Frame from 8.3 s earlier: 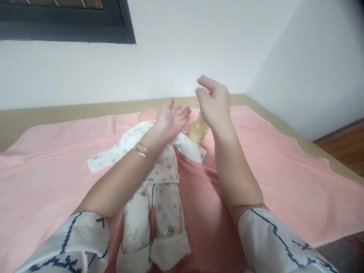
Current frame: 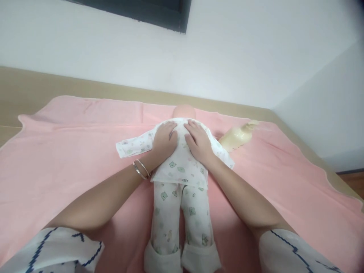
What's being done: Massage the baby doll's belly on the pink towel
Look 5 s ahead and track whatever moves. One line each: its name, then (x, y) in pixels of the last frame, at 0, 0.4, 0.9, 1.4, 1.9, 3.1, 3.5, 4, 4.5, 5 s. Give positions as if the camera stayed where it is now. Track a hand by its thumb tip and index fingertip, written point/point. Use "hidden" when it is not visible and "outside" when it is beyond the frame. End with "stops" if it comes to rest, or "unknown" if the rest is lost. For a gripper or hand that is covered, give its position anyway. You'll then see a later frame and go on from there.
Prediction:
baby doll in white patterned pajamas: (181, 168) (186, 167) (187, 171) (188, 172) (185, 172) (186, 170) (187, 171) (190, 171) stops
left hand: (174, 132)/(178, 125) (174, 131)/(178, 125) (171, 131)/(176, 124) (171, 131)/(176, 125) (169, 131)/(175, 125) (170, 131)/(176, 125) (173, 130)/(176, 123) (182, 138)/(186, 133) (180, 131)/(178, 130) (181, 138)/(184, 135)
right hand: (186, 135)/(183, 126) (182, 142)/(183, 129) (183, 138)/(178, 126) (173, 158)/(174, 140) (178, 145)/(172, 136) (176, 150)/(174, 133) (183, 136)/(188, 122) (187, 133)/(190, 126) (185, 143)/(189, 138) (186, 135)/(189, 130)

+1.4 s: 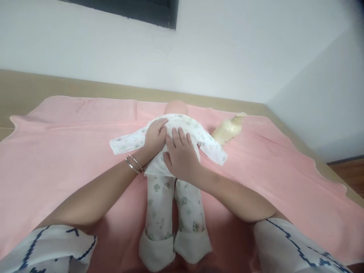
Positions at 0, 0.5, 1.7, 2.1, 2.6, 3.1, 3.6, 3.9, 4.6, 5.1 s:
left hand: (163, 127)/(168, 121) (161, 127)/(167, 121) (162, 127)/(168, 121) (165, 125)/(168, 119) (173, 132)/(178, 128) (171, 127)/(171, 126) (172, 133)/(176, 130) (171, 130)/(173, 127) (173, 134)/(174, 137) (173, 128)/(172, 129)
right hand: (164, 152)/(165, 135) (170, 139)/(164, 132) (168, 144)/(166, 128) (175, 131)/(180, 118) (179, 128)/(182, 122) (176, 137)/(181, 133) (178, 130)/(181, 125) (177, 136)/(180, 138) (182, 127)/(182, 126) (177, 136)/(182, 137)

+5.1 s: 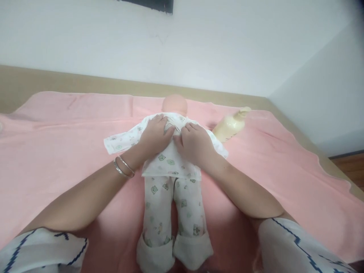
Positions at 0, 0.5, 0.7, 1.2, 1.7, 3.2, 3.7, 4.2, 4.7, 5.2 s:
left hand: (172, 126)/(171, 127) (174, 132)/(177, 129) (171, 128)/(172, 123) (171, 126)/(168, 117) (172, 126)/(168, 117) (171, 128)/(170, 122) (170, 131)/(175, 131) (173, 128)/(169, 116) (176, 135)/(172, 134) (172, 127)/(166, 128)
right hand: (176, 134)/(181, 135) (181, 123)/(180, 124) (178, 129)/(181, 124) (177, 129)/(179, 120) (177, 129)/(180, 117) (177, 129)/(180, 117) (176, 131)/(179, 125) (176, 135)/(181, 125) (178, 126)/(181, 120) (177, 132)/(181, 129)

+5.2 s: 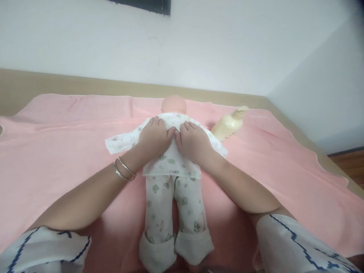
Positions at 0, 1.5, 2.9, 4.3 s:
right hand: (176, 132)/(180, 129) (177, 126)/(180, 123) (178, 127)/(175, 114) (176, 125)/(176, 108)

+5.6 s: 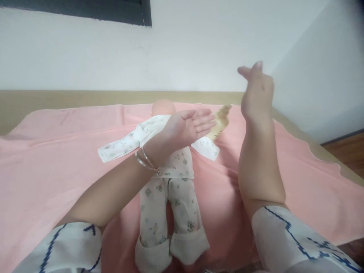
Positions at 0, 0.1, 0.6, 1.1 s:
left hand: (198, 112)/(211, 111) (205, 104)/(211, 98) (200, 91)/(219, 96) (166, 101)/(191, 106)
right hand: (263, 57)/(236, 69) (233, 72)/(220, 80) (205, 91)/(206, 110) (205, 98)/(208, 102)

